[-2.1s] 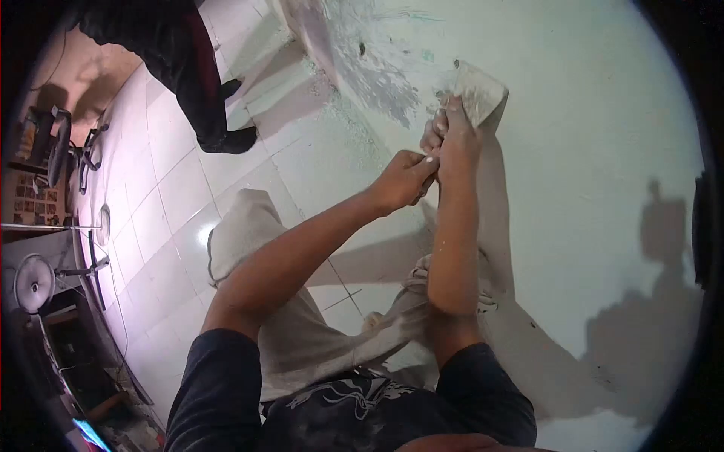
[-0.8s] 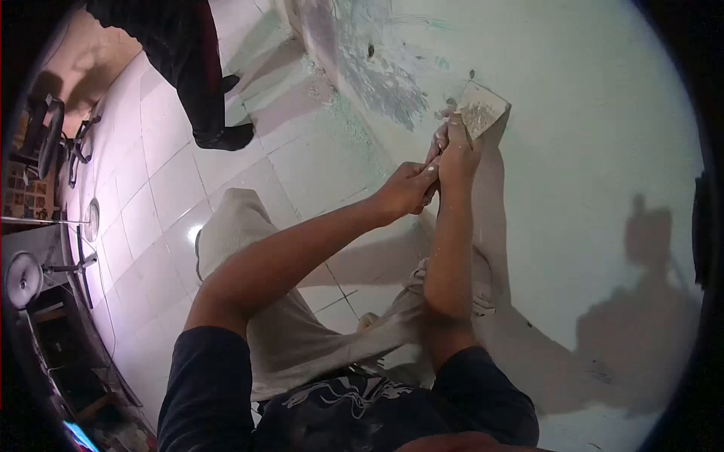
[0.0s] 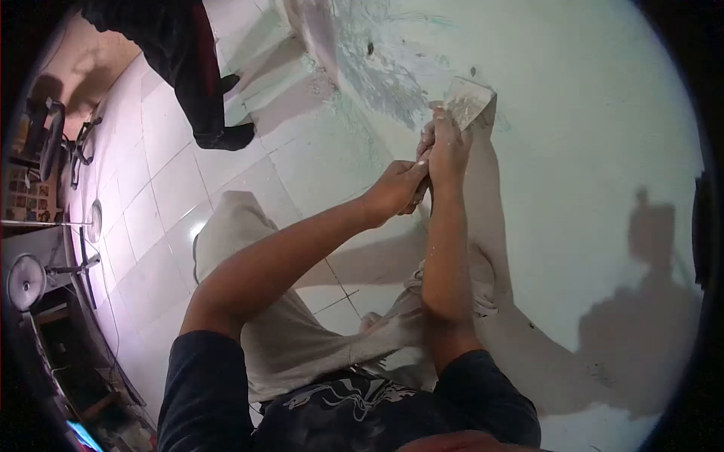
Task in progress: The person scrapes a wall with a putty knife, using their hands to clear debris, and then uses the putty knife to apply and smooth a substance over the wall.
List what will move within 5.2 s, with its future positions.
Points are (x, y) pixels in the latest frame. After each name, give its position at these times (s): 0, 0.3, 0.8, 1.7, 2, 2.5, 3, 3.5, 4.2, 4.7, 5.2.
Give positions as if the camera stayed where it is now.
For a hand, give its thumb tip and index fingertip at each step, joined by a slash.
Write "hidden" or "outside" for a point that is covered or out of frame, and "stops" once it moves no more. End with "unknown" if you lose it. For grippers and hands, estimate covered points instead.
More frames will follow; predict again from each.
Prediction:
metal putty knife with dark handle: (456, 116) (460, 124) (462, 115) (464, 118) (460, 116) (463, 116) (465, 111) (467, 113) (462, 97) (459, 119) (468, 121)
left hand: (426, 155)/(423, 186) (431, 156)/(420, 190) (432, 149)/(420, 182) (430, 148)/(414, 178) (432, 149)/(416, 179) (431, 145)/(417, 181) (440, 149)/(427, 182) (434, 149)/(425, 183) (435, 133)/(430, 167) (438, 152)/(433, 186) (431, 189)/(414, 187)
right hand: (440, 109)/(431, 111) (452, 117)/(439, 110) (451, 113)/(443, 122) (449, 116)/(444, 124) (451, 111)/(439, 111) (453, 115)/(444, 111) (455, 114)/(444, 110) (453, 113)/(445, 118) (456, 94)/(441, 103) (446, 127)/(428, 126) (459, 115)/(438, 108)

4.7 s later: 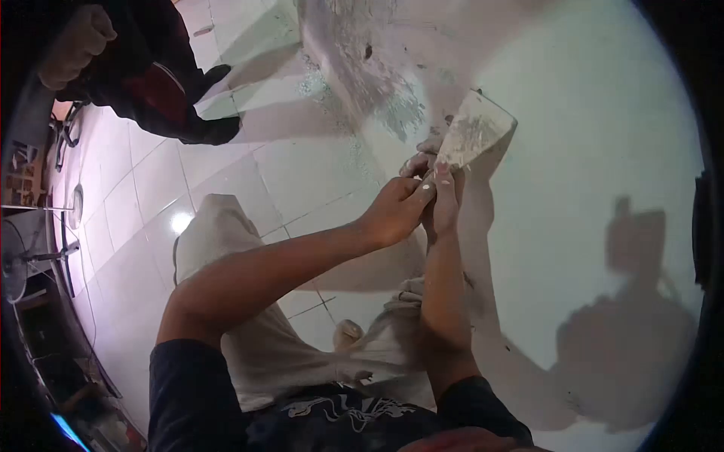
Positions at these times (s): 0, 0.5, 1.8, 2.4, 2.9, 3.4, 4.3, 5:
metal putty knife with dark handle: (459, 146) (468, 148) (459, 145) (455, 159) (460, 162) (456, 159) (466, 153) (461, 145)
left hand: (432, 178)/(423, 212) (421, 216)/(403, 209) (386, 233)/(376, 210) (411, 210)/(398, 193) (425, 210)/(418, 228) (423, 206)/(407, 226) (430, 199)/(418, 230) (419, 190)/(404, 218)
right hand: (445, 154)/(424, 149) (460, 142)/(438, 130) (460, 150)/(443, 170) (494, 162)/(439, 147) (506, 151)/(445, 135) (501, 150)/(435, 132) (503, 145)/(451, 147) (500, 136)/(445, 137)

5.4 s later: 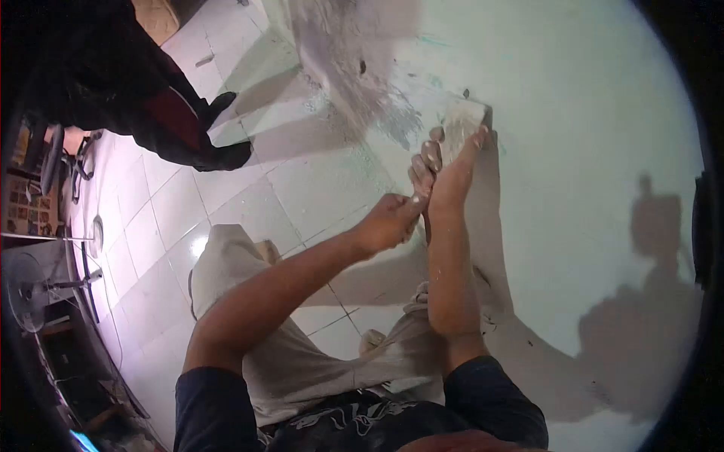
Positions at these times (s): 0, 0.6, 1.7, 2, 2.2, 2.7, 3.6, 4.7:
metal putty knife with dark handle: (454, 140) (458, 146) (443, 182) (439, 210) (438, 210) (423, 210) (469, 168) (455, 196)
left hand: (424, 196)/(410, 224) (431, 195)/(407, 231) (422, 223)/(408, 254) (420, 244)/(409, 272) (414, 247)/(412, 270) (410, 240)/(415, 259) (428, 240)/(427, 226) (432, 267)/(424, 205)
right hand: (491, 131)/(438, 143) (493, 132)/(440, 143) (468, 167)/(425, 172) (464, 198)/(426, 203) (463, 199)/(424, 203) (435, 197)/(409, 199) (454, 186)/(451, 186) (433, 219)/(455, 215)

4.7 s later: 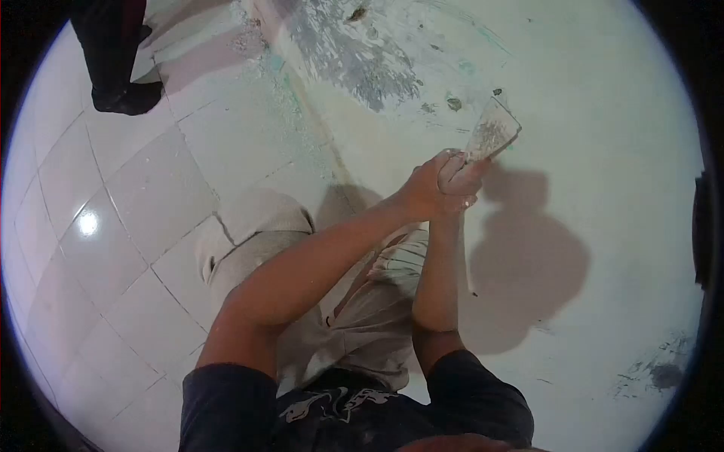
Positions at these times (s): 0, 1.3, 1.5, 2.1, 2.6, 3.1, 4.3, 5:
metal putty knife with dark handle: (478, 147) (463, 136) (468, 139) (451, 131) (446, 129) (466, 129) (443, 154) (445, 116)
left hand: (462, 194)/(454, 149) (459, 189)/(440, 145) (458, 180)/(435, 141) (455, 179)/(435, 150) (461, 186)/(442, 152) (462, 171)/(434, 133) (442, 139)/(438, 149) (438, 121)/(442, 138)
right hand: (451, 161)/(464, 160) (443, 161)/(454, 160) (437, 150)/(448, 150) (438, 141)/(448, 141) (436, 144)/(445, 143) (440, 149)/(449, 148) (415, 191)/(420, 175) (432, 150)/(432, 134)

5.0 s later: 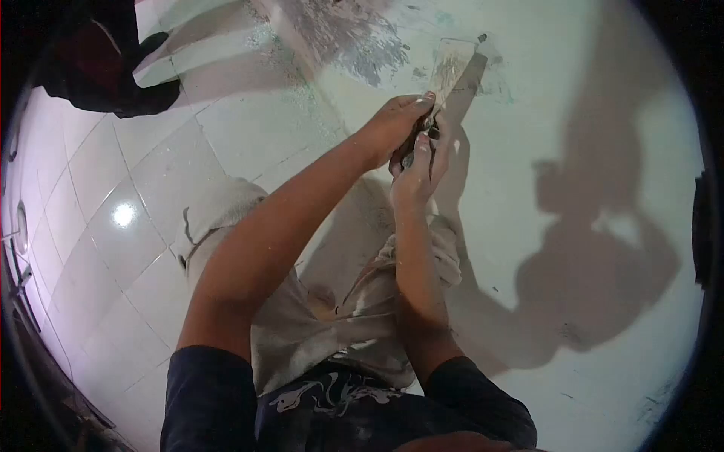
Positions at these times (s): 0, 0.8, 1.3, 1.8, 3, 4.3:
metal putty knife with dark handle: (442, 90) (445, 109) (446, 111) (448, 110) (450, 116) (449, 110)
left hand: (433, 97)/(442, 120) (432, 112)/(430, 143) (440, 119)/(425, 141) (441, 115)/(432, 148) (443, 128)/(431, 166) (445, 114)/(434, 147)
right hand: (426, 136)/(431, 116) (425, 154)/(430, 135) (427, 159)/(436, 138) (415, 158)/(433, 139) (424, 169)/(435, 145) (428, 164)/(438, 141)

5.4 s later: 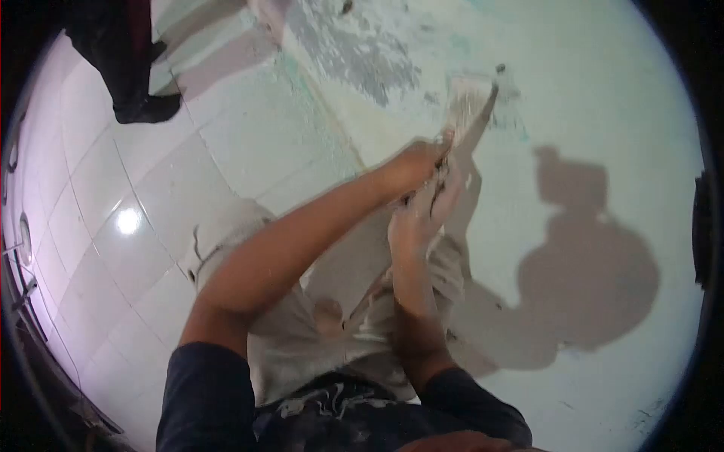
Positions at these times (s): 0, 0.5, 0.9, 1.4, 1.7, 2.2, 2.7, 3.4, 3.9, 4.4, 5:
metal putty knife with dark handle: (458, 128) (456, 136) (458, 135) (456, 131) (454, 127) (452, 113) (457, 126) (457, 125) (444, 137) (407, 118) (458, 132)
left hand: (443, 127)/(440, 165) (444, 140)/(440, 180) (452, 142)/(442, 174) (447, 138)/(437, 166) (445, 131)/(448, 172) (443, 120)/(445, 162) (449, 132)/(443, 165) (452, 130)/(446, 162) (435, 142)/(423, 170) (403, 121)/(413, 166) (418, 181)/(394, 177)
right hand: (431, 171)/(437, 148) (431, 187)/(440, 165) (433, 189)/(441, 165) (431, 184)/(440, 160) (430, 185)/(438, 162) (436, 170)/(440, 145) (434, 182)/(442, 158) (433, 177)/(443, 153) (427, 188)/(433, 165) (404, 184)/(415, 156) (448, 175)/(458, 154)

